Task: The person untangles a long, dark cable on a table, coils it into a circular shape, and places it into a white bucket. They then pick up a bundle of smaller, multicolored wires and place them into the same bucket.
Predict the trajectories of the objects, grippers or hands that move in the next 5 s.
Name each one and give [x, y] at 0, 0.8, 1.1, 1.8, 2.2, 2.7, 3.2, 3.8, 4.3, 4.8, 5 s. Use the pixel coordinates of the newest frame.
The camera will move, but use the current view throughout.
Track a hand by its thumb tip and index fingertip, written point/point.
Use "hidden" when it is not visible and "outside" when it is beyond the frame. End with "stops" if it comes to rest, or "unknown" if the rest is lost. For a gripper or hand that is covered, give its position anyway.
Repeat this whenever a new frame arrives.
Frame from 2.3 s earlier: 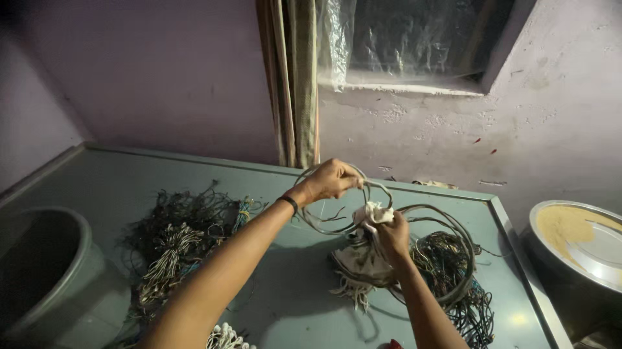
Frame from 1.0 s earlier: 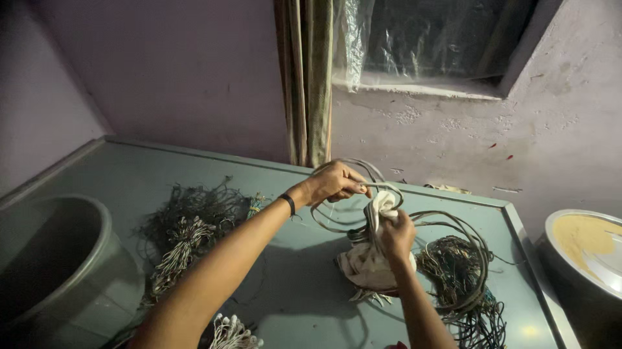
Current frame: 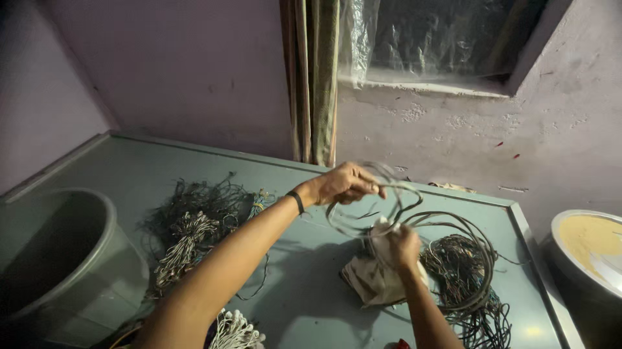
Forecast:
long dark grey cable: [408, 207] [414, 207] [406, 209] [418, 210] [409, 215] [393, 213] [398, 200] [399, 202] [395, 205] [389, 202] [393, 208]
off-white cloth rag: [375, 271] [378, 268] [375, 276] [381, 268] [383, 285] [387, 264] [380, 254] [378, 259] [375, 262] [370, 258] [377, 265]
left hand: [373, 188]/[382, 196] [378, 199]/[389, 204] [382, 187]/[392, 191] [383, 205]/[393, 209] [388, 195]/[398, 200] [380, 208]/[387, 216] [388, 202]/[386, 208] [391, 202]/[391, 212] [388, 204]/[389, 214] [383, 201]/[384, 210] [387, 205]/[387, 217]
right hand: [390, 231]/[396, 226] [401, 221]/[410, 220] [386, 258]/[400, 253] [405, 224]/[416, 217] [392, 250]/[404, 248] [408, 219]/[417, 212] [399, 208]/[401, 192] [403, 215]/[410, 192] [401, 221]/[414, 196] [390, 223]/[399, 193] [407, 223]/[416, 203]

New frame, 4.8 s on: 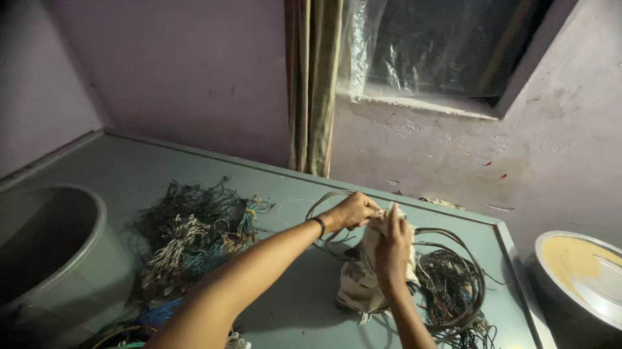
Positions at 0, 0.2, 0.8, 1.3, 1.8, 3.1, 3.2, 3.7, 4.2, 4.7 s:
long dark grey cable: [387, 214] [391, 221] [389, 217] [392, 220] [395, 228] [389, 225] [382, 222] [390, 224] [383, 228] [388, 220]
off-white cloth rag: [367, 269] [374, 277] [368, 272] [371, 274] [381, 273] [374, 266] [370, 266] [375, 269] stops
left hand: [382, 213]/[382, 222] [386, 218]/[385, 229] [388, 219]/[384, 227] [393, 221]/[386, 232] [386, 242]/[386, 249] [385, 226]/[374, 240] [383, 228]/[373, 232] [385, 228]/[367, 243] [383, 234]/[371, 240] [380, 221]/[378, 227]
right hand: [387, 235]/[397, 206] [404, 236]/[414, 216] [386, 222]/[390, 209] [393, 227]/[396, 210] [411, 217]/[412, 207] [399, 222]/[396, 207] [391, 222]/[387, 206] [402, 219]/[403, 204] [392, 222]/[389, 204] [410, 219]/[403, 202]

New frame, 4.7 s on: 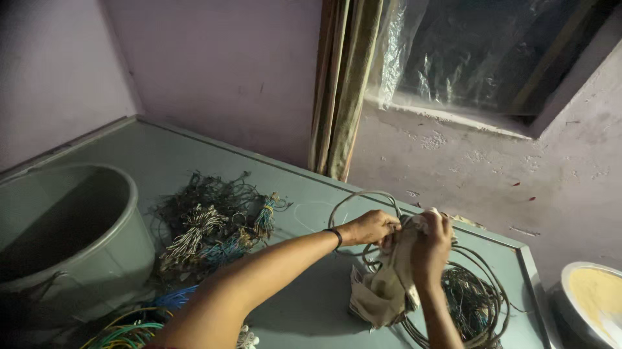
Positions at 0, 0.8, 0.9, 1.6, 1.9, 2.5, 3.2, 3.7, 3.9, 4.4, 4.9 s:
long dark grey cable: [405, 228] [405, 221] [405, 222] [400, 233] [403, 227] [409, 230] [403, 231] [397, 237] [398, 238] [399, 234] [405, 230]
left hand: [397, 228]/[394, 233] [397, 219]/[401, 221] [398, 222]/[403, 222] [387, 246]/[377, 253] [385, 232]/[389, 234] [395, 235]/[387, 239] [391, 236]/[386, 237] [377, 242]/[380, 240] [373, 238]/[382, 240] [383, 235]/[383, 237] [394, 234]/[391, 235]
right hand: [429, 229]/[424, 211] [408, 226]/[412, 209] [407, 225]/[411, 210] [433, 236]/[434, 217] [431, 233]/[432, 214] [425, 238]/[423, 218] [406, 235]/[406, 219] [428, 242]/[425, 225] [422, 241]/[421, 224] [401, 240]/[404, 224] [410, 243]/[410, 225]

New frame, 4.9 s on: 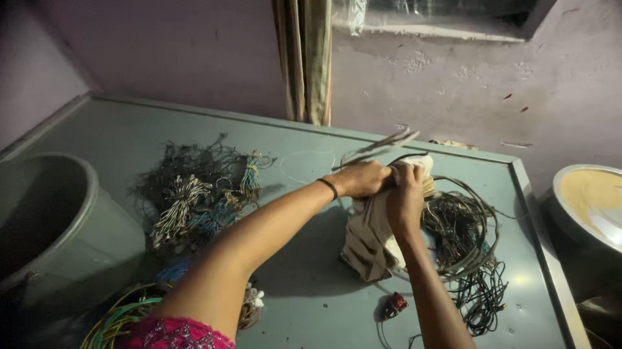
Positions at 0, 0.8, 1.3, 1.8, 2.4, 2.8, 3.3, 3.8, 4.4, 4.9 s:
long dark grey cable: [393, 173] [399, 172] [409, 189] [411, 180] [429, 187] [438, 182] [436, 169] [429, 155] [427, 170] [423, 170]
off-white cloth rag: [374, 229] [379, 230] [394, 230] [395, 231] [406, 239] [413, 239] [406, 237] [403, 227] [411, 233] [406, 233]
left hand: [383, 178]/[380, 180] [387, 179]/[387, 183] [390, 194]/[393, 191] [395, 182]/[400, 182] [414, 188]/[416, 189] [422, 188]/[430, 189] [430, 177]/[430, 177] [421, 159]/[421, 160] [420, 176]/[414, 177] [420, 171]/[411, 172]
right hand: [398, 184]/[397, 165] [405, 181]/[404, 166] [433, 185]/[435, 175] [414, 187]/[415, 174] [440, 192]/[439, 177] [440, 192]/[443, 179] [436, 180]/[437, 170] [424, 163]/[429, 148] [439, 173]/[435, 158] [432, 173]/[425, 160]

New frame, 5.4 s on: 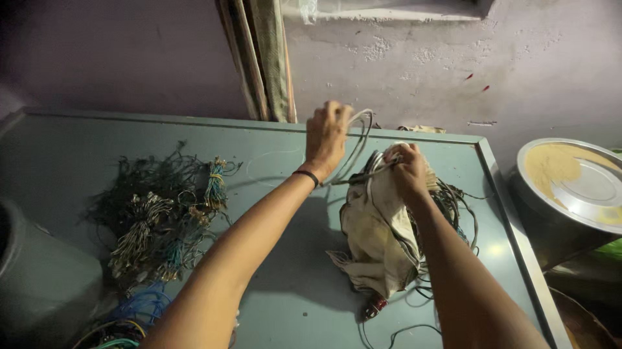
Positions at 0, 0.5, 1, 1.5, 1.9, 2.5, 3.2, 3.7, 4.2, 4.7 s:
long dark grey cable: [367, 174] [354, 181] [349, 167] [348, 187] [364, 180] [371, 158] [364, 156] [374, 160] [364, 161] [358, 167]
left hand: [344, 136]/[344, 115] [253, 118]/[252, 119] [186, 133]/[196, 135] [286, 141]/[286, 143] [353, 200]/[357, 187] [344, 172]/[348, 173] [351, 161]/[353, 161] [367, 165]/[360, 166] [365, 168]/[353, 169] [344, 174]/[346, 177]
right hand: [399, 168]/[388, 159] [421, 169]/[415, 162] [440, 161]/[437, 152] [398, 166]/[388, 150] [397, 160]/[395, 150] [415, 157]/[416, 138] [385, 157]/[379, 141] [399, 164]/[391, 146] [381, 156]/[377, 147] [397, 163]/[391, 150]

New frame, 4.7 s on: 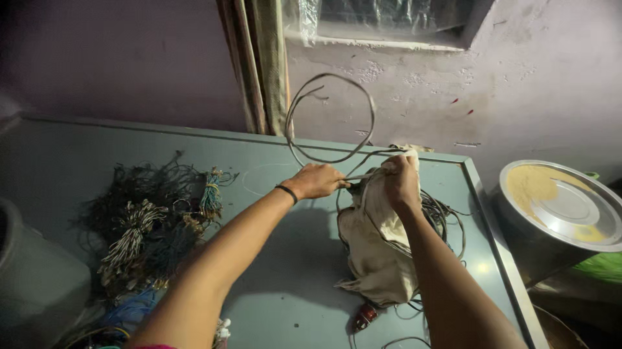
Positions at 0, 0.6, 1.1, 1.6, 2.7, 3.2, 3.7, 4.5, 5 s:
long dark grey cable: [356, 177] [361, 173] [361, 167] [349, 175] [358, 172] [363, 147] [356, 171] [361, 170] [359, 159]
off-white cloth rag: [377, 237] [375, 238] [368, 236] [375, 234] [380, 232] [364, 220] [371, 225] [370, 227] [361, 226]
left hand: [342, 184]/[344, 186] [347, 178]/[351, 180] [358, 171]/[354, 171] [338, 179]/[318, 171] [343, 173]/[323, 163] [357, 156]/[348, 154] [346, 178]/[324, 164] [345, 168]/[335, 167] [348, 168]/[339, 162]
right hand: [393, 174]/[387, 162] [382, 163]/[377, 160] [377, 174]/[372, 161] [379, 171]/[374, 165] [385, 176]/[381, 171] [353, 163]/[356, 155] [374, 173]/[372, 167] [367, 177]/[367, 174] [355, 172]/[348, 169]

